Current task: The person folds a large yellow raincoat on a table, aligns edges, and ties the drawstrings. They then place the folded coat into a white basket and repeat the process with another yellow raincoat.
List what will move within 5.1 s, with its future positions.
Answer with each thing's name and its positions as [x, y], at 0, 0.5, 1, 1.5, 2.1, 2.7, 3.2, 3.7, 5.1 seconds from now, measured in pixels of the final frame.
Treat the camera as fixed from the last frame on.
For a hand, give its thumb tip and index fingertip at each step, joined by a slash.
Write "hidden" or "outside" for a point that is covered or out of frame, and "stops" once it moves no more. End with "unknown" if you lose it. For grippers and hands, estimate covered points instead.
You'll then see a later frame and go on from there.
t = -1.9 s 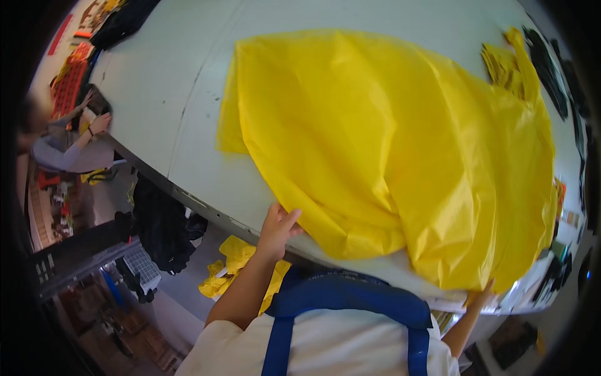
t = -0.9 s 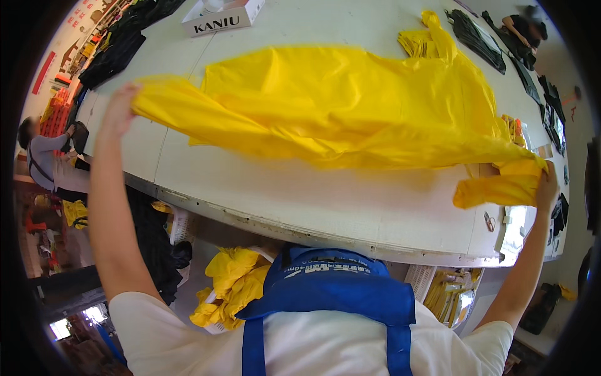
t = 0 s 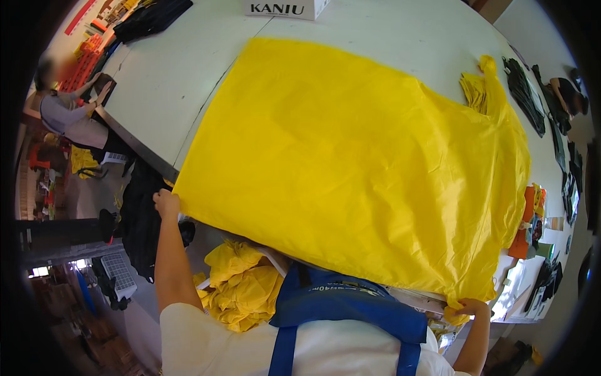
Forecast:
large yellow raincoat: [352, 169] [367, 159] [396, 179] [397, 193] [390, 166] [388, 170] [387, 166] [374, 159] [369, 158]
left hand: [175, 190]/[167, 185] [235, 138]/[229, 121] [342, 217]/[356, 192] [402, 287]/[427, 274] [420, 269]/[416, 251] [369, 270]/[368, 261] [315, 189]/[310, 172] [276, 186]/[275, 176] [288, 195]/[292, 176]
right hand: [457, 312]/[460, 303] [457, 190]/[471, 183] [458, 322]/[446, 328] [449, 307]/[443, 309] [443, 281]/[451, 267] [481, 234]/[479, 231] [490, 238]/[494, 234] [514, 211]/[521, 195] [412, 280]/[410, 269]

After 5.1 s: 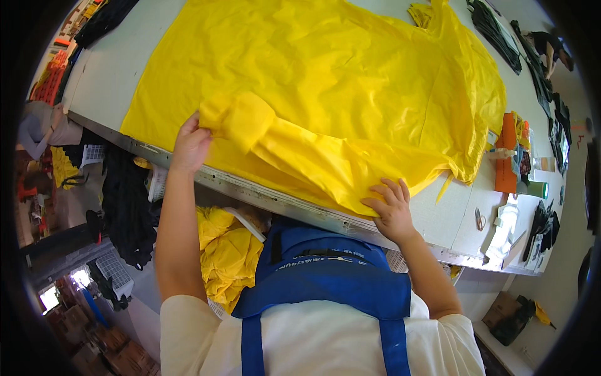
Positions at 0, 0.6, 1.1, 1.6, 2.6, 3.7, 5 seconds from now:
large yellow raincoat: [315, 94] [286, 91] [294, 90] [307, 95] [323, 95] [298, 97] [285, 93]
left hand: [215, 128]/[218, 110] [231, 123]/[242, 112] [340, 164]/[362, 153] [369, 202]/[370, 178] [334, 208]/[322, 202] [233, 140]/[228, 136] [185, 126]/[168, 119]
right hand: [375, 214]/[369, 200] [316, 151]/[308, 144] [402, 146]/[380, 135] [412, 166]/[381, 155] [370, 264]/[369, 198] [349, 190]/[354, 171] [361, 221]/[368, 199]

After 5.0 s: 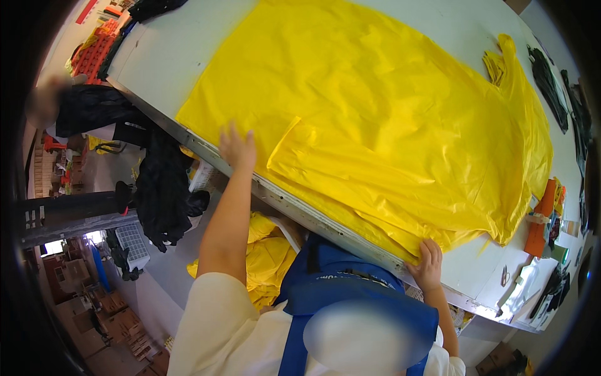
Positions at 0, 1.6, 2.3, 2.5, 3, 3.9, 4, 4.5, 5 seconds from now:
large yellow raincoat: [366, 127] [380, 142] [344, 142] [339, 141] [355, 147] [444, 148] [455, 145] [419, 173] [422, 165]
left hand: [251, 134]/[233, 122] [349, 144]/[341, 140] [281, 139]/[278, 127] [231, 129]/[228, 123] [283, 70]/[281, 59] [479, 168]/[487, 147] [478, 168]/[486, 148] [475, 147]/[468, 145] [467, 125]/[470, 111]
right hand: [410, 262]/[421, 244] [482, 209]/[484, 207] [446, 213]/[454, 197] [447, 212]/[455, 196] [445, 218]/[454, 201] [519, 88]/[512, 83] [502, 93]/[496, 87] [499, 206]/[502, 193] [496, 217]/[496, 214]

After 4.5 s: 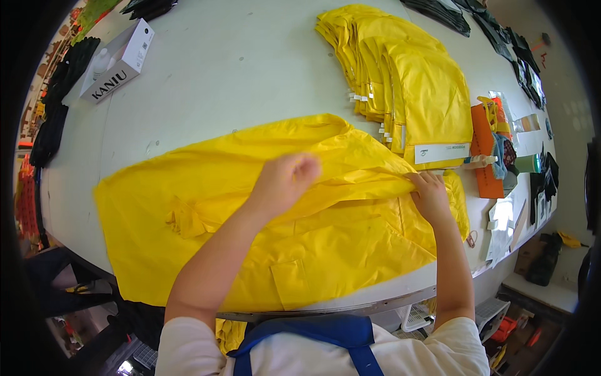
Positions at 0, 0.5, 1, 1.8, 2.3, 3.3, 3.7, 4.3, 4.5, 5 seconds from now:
large yellow raincoat: [291, 221] [284, 217] [231, 240] [235, 260] [259, 226] [233, 222] [236, 221] [231, 263] [259, 260] [289, 245]
left hand: [322, 174]/[318, 169] [314, 137]/[310, 117] [207, 227]/[190, 215] [249, 280]/[242, 283] [165, 218]/[164, 195] [156, 178]/[156, 171] [164, 164]/[164, 156] [184, 299]/[182, 293] [214, 291]/[203, 274] [227, 278]/[213, 258]
right hand: [412, 192]/[408, 177] [417, 204]/[414, 201] [228, 218]/[231, 185] [297, 267]/[299, 255] [346, 169]/[354, 141] [350, 118]/[355, 109] [353, 124]/[353, 112] [384, 275]/[385, 279] [375, 275]/[373, 271] [438, 185]/[437, 185]

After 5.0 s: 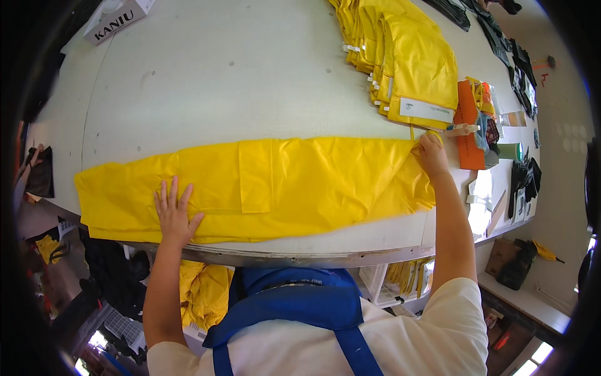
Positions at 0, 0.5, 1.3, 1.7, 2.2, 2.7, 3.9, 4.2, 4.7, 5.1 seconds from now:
large yellow raincoat: [268, 188] [257, 190] [213, 187] [169, 236] [345, 171] [340, 181] [328, 187] [327, 187] [388, 176] [374, 174]
left hand: [200, 212]/[189, 186] [205, 212]/[192, 186] [123, 220]/[124, 220] [78, 212]/[66, 171] [386, 211]/[391, 200] [240, 142]/[239, 140] [256, 199]/[249, 169] [220, 209]/[207, 195] [439, 198]/[421, 159] [330, 220]/[350, 193]
right hand: [421, 144]/[421, 144] [424, 143]/[431, 129] [238, 238]/[240, 203] [236, 242]/[235, 214] [264, 279]/[250, 259] [443, 150]/[443, 153] [343, 168]/[350, 141] [331, 186]/[339, 158] [332, 182]/[331, 162] [333, 180]/[334, 167]

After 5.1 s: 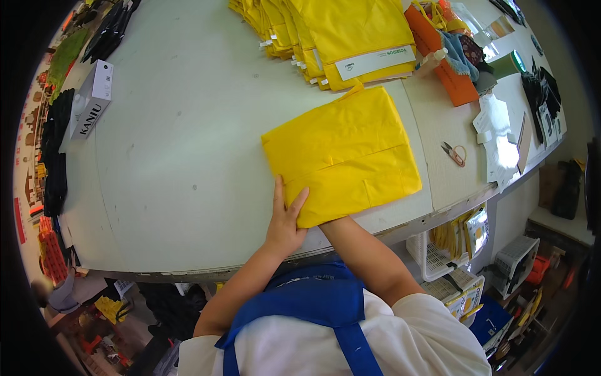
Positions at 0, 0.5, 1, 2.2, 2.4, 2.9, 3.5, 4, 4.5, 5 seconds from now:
large yellow raincoat: [343, 155] [334, 170] [335, 184] [402, 182] [404, 191] [367, 162] [334, 183] [331, 206] [341, 212] [330, 196]
yellow storage pouch with white label: [357, 33] [357, 33] [357, 33] [357, 33] [359, 31] [282, 152] [254, 172] [258, 172] [267, 162] [284, 136]
left hand: [307, 218]/[307, 189] [275, 197]/[282, 171] [325, 221]/[311, 204] [337, 109]/[339, 97] [352, 92]/[352, 89] [288, 229]/[282, 218] [289, 221]/[286, 207] [270, 218]/[275, 197] [295, 245]/[277, 230] [299, 231]/[271, 205]
right hand: [302, 178]/[302, 163] [366, 152]/[369, 119] [364, 177]/[367, 158] [394, 215]/[408, 197] [400, 219]/[410, 201] [376, 202]/[391, 177] [365, 218]/[357, 176] [368, 230]/[347, 197] [334, 224]/[336, 182] [314, 185]/[311, 161]

